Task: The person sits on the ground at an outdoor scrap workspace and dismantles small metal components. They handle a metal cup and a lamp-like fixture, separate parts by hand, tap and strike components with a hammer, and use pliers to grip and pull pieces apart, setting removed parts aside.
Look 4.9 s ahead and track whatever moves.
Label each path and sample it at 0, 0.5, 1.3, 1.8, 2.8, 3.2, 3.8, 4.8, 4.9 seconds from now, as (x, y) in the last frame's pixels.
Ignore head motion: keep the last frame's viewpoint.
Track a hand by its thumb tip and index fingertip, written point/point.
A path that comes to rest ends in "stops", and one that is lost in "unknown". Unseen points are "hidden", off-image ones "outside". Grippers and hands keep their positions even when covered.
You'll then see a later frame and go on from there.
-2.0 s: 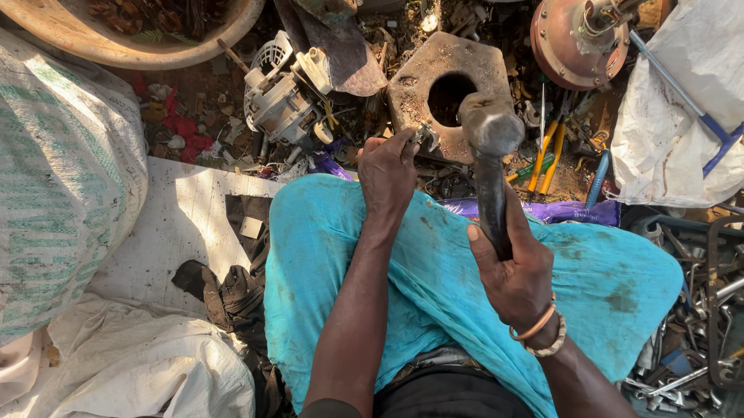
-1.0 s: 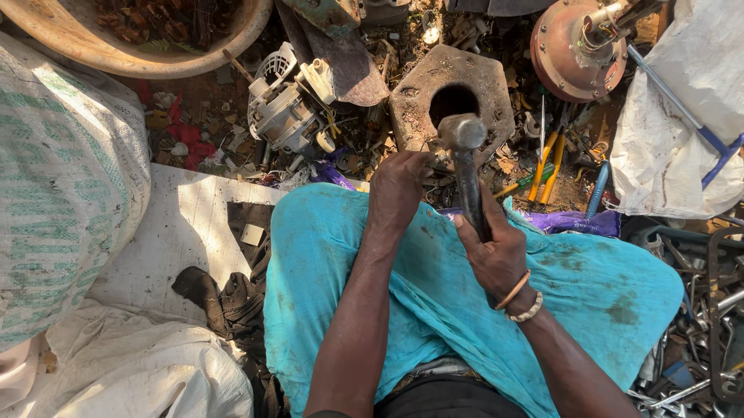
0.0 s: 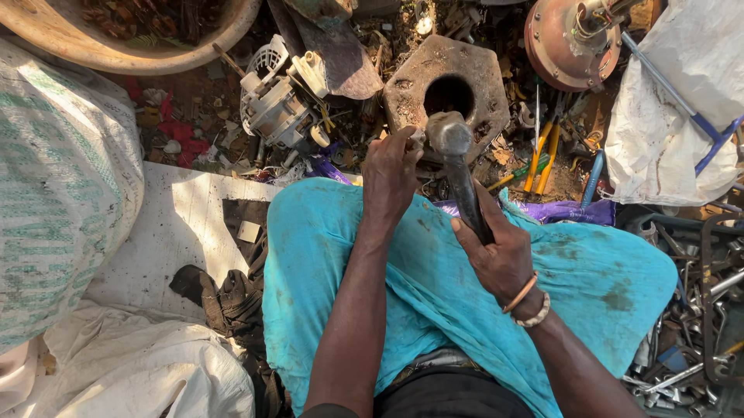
steel hammer with dark handle: (460, 183) (472, 176) (480, 188) (463, 178) (474, 207) stops
small metal component with shaft: (418, 139) (418, 134) (413, 137) (414, 119) (418, 116) (419, 155) (449, 182) hidden hidden
left hand: (417, 152)/(412, 136) (410, 143)/(404, 134) (413, 146)/(397, 122) (404, 125)/(394, 108) (421, 118)/(408, 114) (421, 147)/(418, 153) (466, 195)/(465, 191) (413, 205)/(401, 184) (403, 199)/(400, 186)
right hand: (455, 225)/(478, 183) (459, 220)/(485, 176) (470, 218)/(488, 179) (452, 212)/(469, 174) (475, 217)/(459, 203) (459, 180)/(483, 155) (446, 166)/(456, 148) (520, 96)/(522, 98) (524, 96)/(521, 95)

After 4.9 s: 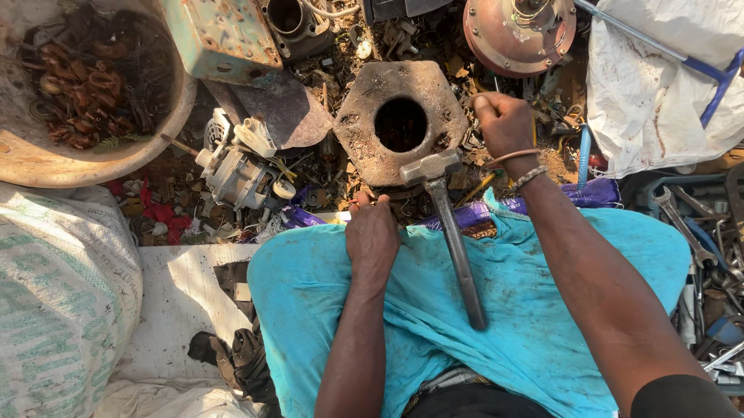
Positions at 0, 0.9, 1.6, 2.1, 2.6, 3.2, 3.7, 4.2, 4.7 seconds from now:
steel hammer with dark handle: (448, 223) (453, 220) (452, 214) (452, 216) (447, 216) (405, 188) (440, 185) (414, 197) (421, 191)
small metal component with shaft: hidden (380, 160) (379, 165) (372, 163) (380, 156) (380, 159) (374, 151) (369, 146) (374, 150)
left hand: (391, 219)/(384, 207) (376, 170)/(361, 149) (391, 171)/(374, 151) (365, 177)/(358, 160) (368, 169)/(365, 154) (372, 166)/(369, 158) (371, 166)/(358, 151) (365, 158)/(350, 137) (367, 158)/(363, 156)
right hand: (484, 90)/(482, 89) (467, 217)/(437, 210) (459, 212)/(434, 208) (458, 213)/(432, 208) (445, 218)/(434, 202) (418, 213)/(428, 160) (440, 216)/(455, 173) (416, 222)/(427, 180) (425, 224)/(442, 175)

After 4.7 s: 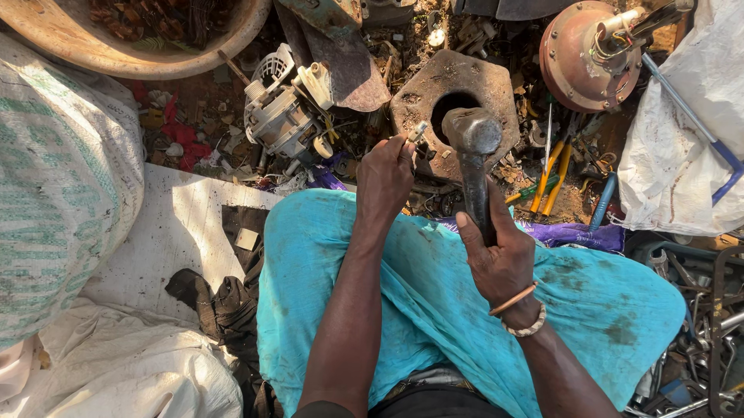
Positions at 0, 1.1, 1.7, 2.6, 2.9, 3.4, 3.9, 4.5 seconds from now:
steel hammer with dark handle: (474, 186) (462, 182) (485, 194) (491, 192) (457, 184) (455, 185) (475, 183) (485, 182)
small metal component with shaft: (420, 138) (418, 136) (425, 146) (427, 154) (418, 151) (407, 134) (411, 145) (419, 146)
left hand: (412, 143)/(406, 140) (412, 144)/(408, 141) (417, 148)/(416, 138) (419, 166)/(416, 148) (418, 158)/(407, 143) (414, 151)/(409, 155) (401, 162)/(398, 145) (414, 162)/(412, 146)
right hand: (458, 221)/(486, 179) (455, 207)/(481, 169) (466, 216)/(486, 187) (475, 229)/(500, 188) (447, 211)/(468, 174) (443, 211)/(463, 175) (456, 210)/(485, 164) (469, 225)/(497, 174)

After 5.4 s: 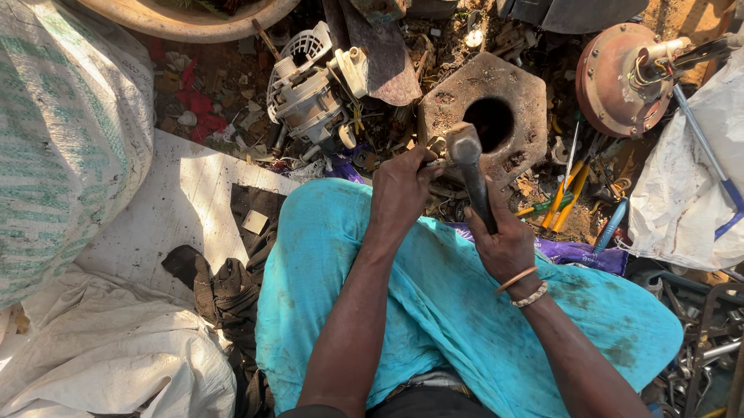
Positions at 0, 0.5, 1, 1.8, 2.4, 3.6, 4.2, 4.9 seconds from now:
steel hammer with dark handle: (475, 186) (483, 176) (490, 200) (493, 226) (480, 194) (481, 197) (473, 200) (510, 191)
small metal component with shaft: (437, 153) (439, 156) (438, 149) (430, 140) (428, 141) (442, 154) (440, 162) (436, 159)
left hand: (429, 167)/(433, 158) (432, 168)/(431, 157) (435, 161)/(422, 149) (422, 150)/(418, 139) (418, 147)/(418, 134) (438, 167)/(434, 152) (427, 167)/(432, 153) (419, 169)/(423, 149)
right hand: (470, 213)/(496, 175) (474, 201)/(500, 166) (474, 228)/(493, 196) (488, 237)/(487, 216) (468, 225)/(495, 184) (473, 229)/(503, 193) (464, 226)/(491, 193) (490, 222)/(514, 188)

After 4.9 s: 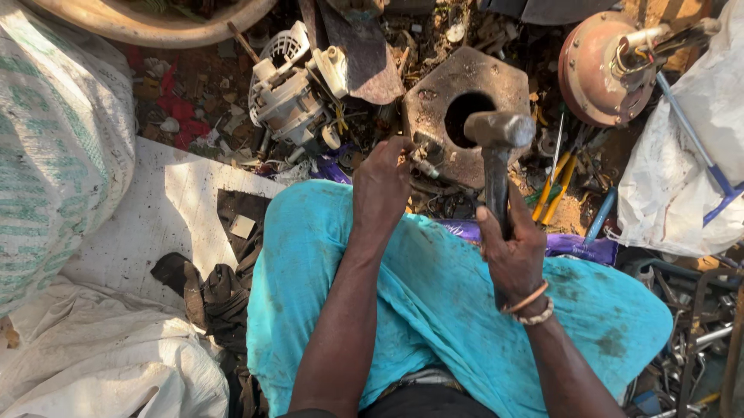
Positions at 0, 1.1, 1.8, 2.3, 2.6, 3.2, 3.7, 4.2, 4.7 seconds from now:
steel hammer with dark handle: (496, 183) (475, 207) (478, 215) (476, 190) (524, 205) (479, 197) (493, 223) (494, 238) (494, 238)
small metal component with shaft: (422, 154) (424, 136) (428, 152) (431, 169) (433, 149) (426, 154) (444, 146) (486, 192) (467, 192)
left hand: (405, 165)/(409, 145) (430, 149)/(419, 129) (412, 160)/(408, 150) (413, 165)/(422, 155) (419, 164)/(413, 155) (423, 166)/(414, 163) (435, 170)/(414, 158) (481, 203)/(479, 181) (467, 159)/(462, 176)
right hand: (478, 216)/(500, 180) (459, 222)/(457, 209) (467, 225)/(461, 228) (469, 214)/(491, 177) (502, 243)/(522, 202) (466, 238)/(494, 194) (503, 228)/(483, 218) (508, 189)/(486, 179) (469, 216)/(483, 190)

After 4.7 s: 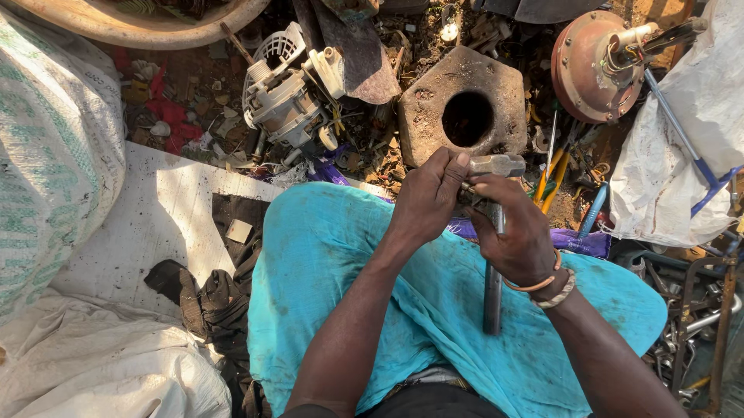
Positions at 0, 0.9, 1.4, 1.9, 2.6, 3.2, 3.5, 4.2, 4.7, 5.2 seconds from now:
steel hammer with dark handle: (495, 226) (495, 226) (495, 226) (495, 226) (483, 194) (480, 175) (495, 196) (510, 226) stops
small metal component with shaft: (467, 189) (481, 207) (491, 217) (456, 167) (431, 153) (432, 151) (432, 158) (478, 183) (473, 191) (465, 185)
left hand: (467, 157)/(461, 174) (479, 169)/(474, 188) (478, 175)/(476, 186) (450, 175)/(447, 162) (422, 164)/(424, 147) (424, 165)/(423, 151) (427, 167)/(425, 154) (456, 188)/(457, 176) (449, 171)/(459, 169) (481, 199)/(460, 167)
right hand: (470, 213)/(483, 188) (474, 232)/(499, 205) (479, 236)/(513, 209) (496, 213)/(531, 189) (478, 211)/(504, 174) (476, 205)/(497, 172) (478, 220)/(506, 187) (502, 218)/(519, 173) (460, 220)/(489, 164) (472, 214)/(493, 170)

